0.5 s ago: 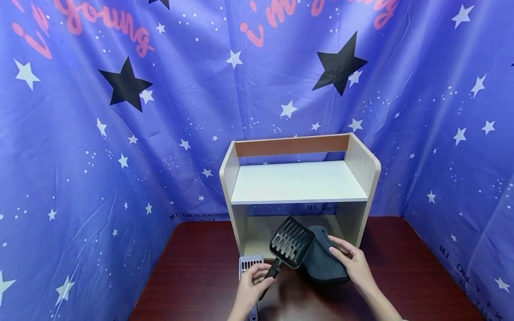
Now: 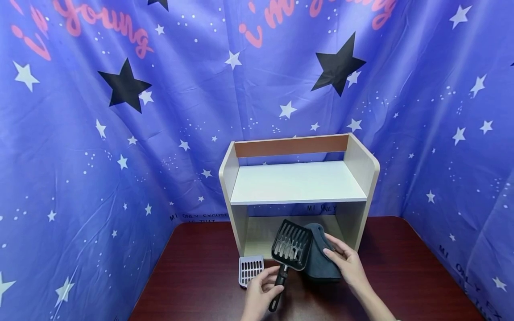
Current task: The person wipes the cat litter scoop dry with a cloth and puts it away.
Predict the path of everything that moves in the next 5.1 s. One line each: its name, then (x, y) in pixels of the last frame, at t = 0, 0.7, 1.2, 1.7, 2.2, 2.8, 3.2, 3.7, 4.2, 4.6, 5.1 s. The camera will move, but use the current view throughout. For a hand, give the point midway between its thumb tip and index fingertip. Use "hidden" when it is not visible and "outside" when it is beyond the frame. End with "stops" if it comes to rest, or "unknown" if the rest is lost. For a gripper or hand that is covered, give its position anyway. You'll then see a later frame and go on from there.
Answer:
dark gray cloth: (322, 255) (322, 258) (318, 271) (311, 278) (307, 285) (315, 281) (321, 270) (324, 255) (325, 256) (323, 260) (318, 271)
left hand: (286, 279) (292, 279) (292, 275) (291, 272) (295, 273) (285, 271) (289, 274) (291, 280) (294, 284) (295, 281) (293, 276)
right hand: (329, 243) (329, 247) (324, 258) (317, 264) (307, 271) (320, 266) (327, 255) (333, 243) (331, 243) (329, 247) (322, 258)

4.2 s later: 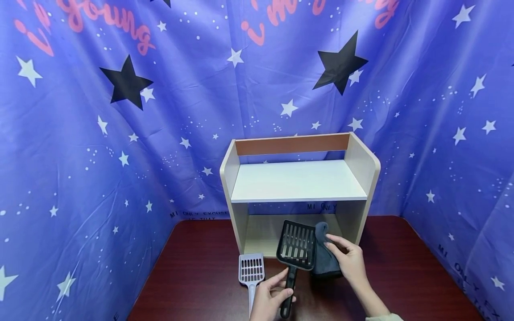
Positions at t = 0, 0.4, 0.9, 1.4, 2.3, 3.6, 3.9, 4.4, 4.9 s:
black litter scoop: (296, 253) (295, 251) (291, 245) (288, 243) (291, 241) (270, 207) (264, 200) (255, 188) (251, 184)
dark gray cloth: (325, 254) (323, 258) (318, 269) (311, 274) (309, 277) (318, 286) stops
left hand: (294, 281) (295, 279) (293, 274) (292, 270) (295, 267) (274, 235) (268, 226) (260, 213) (254, 200)
right hand: (331, 241) (329, 245) (322, 256) (316, 262) (309, 266) (324, 273) stops

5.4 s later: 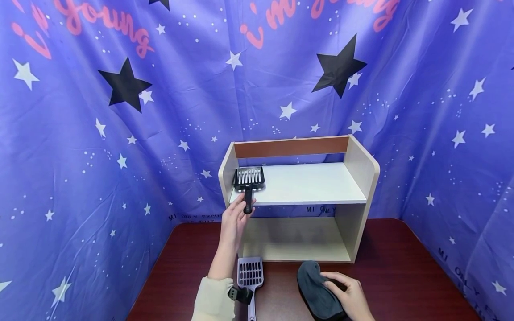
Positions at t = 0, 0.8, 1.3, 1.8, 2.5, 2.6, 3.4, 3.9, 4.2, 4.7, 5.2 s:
left hand: (247, 199) (243, 200) (242, 208) (240, 216) (246, 240) (247, 243) (238, 277) (244, 295) (250, 301) (252, 305) (247, 301)

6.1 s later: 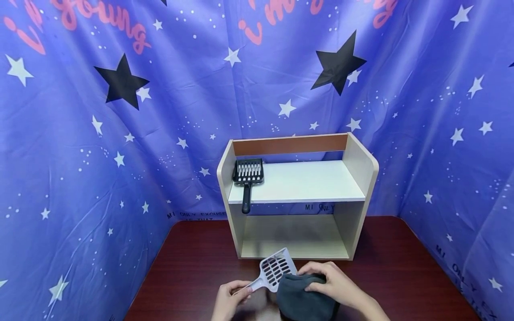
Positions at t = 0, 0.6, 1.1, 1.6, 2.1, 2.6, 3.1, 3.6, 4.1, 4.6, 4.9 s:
lavender litter scoop: (273, 274) (279, 279) (282, 279) stops
dark gray cloth: (306, 297) (304, 287) (302, 287) (303, 286) (304, 288) (305, 286) (308, 286) (312, 284) (316, 281) (311, 282) (307, 284)
left hand: (255, 289) (265, 289) (272, 289) (277, 289) (279, 289) (276, 290) (274, 289) (270, 290) (264, 289) (267, 286) (269, 284)
right hand: (305, 284) (306, 271) (309, 269) (309, 270) (311, 269) (315, 268) (319, 267) (323, 266) (325, 264) (319, 267) (316, 270)

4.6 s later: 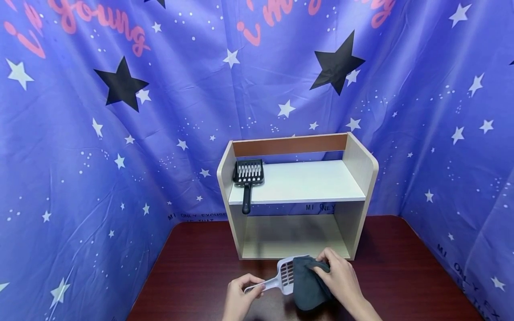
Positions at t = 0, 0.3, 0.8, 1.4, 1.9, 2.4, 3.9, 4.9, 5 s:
dark gray cloth: (312, 283) (308, 285) (305, 287) (307, 287) (309, 288) (312, 287) (321, 282) (322, 264) (318, 262)
left hand: (268, 286) (270, 285) (275, 286) (279, 288) (279, 289) (278, 289) (269, 288) (265, 285) (266, 285)
right hand: (319, 267) (316, 270) (312, 271) (314, 268) (319, 268) (322, 268) (333, 264) (327, 252) (322, 252)

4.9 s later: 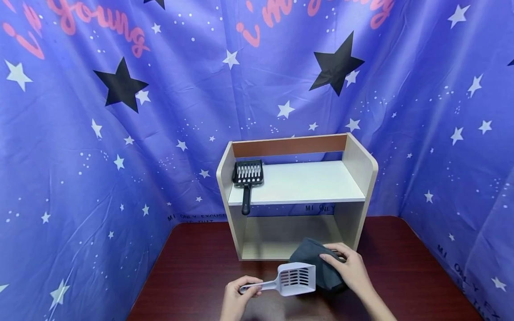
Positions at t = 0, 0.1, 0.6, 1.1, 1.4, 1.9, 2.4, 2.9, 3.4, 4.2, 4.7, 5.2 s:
lavender litter scoop: (289, 280) (289, 281) (291, 282) (292, 285) (290, 286) (289, 284) (287, 280) (285, 276) (282, 272) (279, 268) (285, 274) (291, 281)
dark gray cloth: (321, 265) (318, 263) (305, 264) (299, 267) (299, 270) (303, 269) (310, 271) (315, 275) (316, 279) (316, 281) (319, 277) (315, 269)
left hand: (265, 286) (265, 286) (267, 286) (267, 285) (266, 286) (265, 285) (263, 283) (260, 281) (257, 278) (254, 276) (258, 279) (264, 284)
right hand: (326, 252) (322, 252) (306, 260) (301, 268) (305, 270) (308, 270) (311, 267) (316, 265) (318, 268) (321, 270) (322, 263) (316, 259)

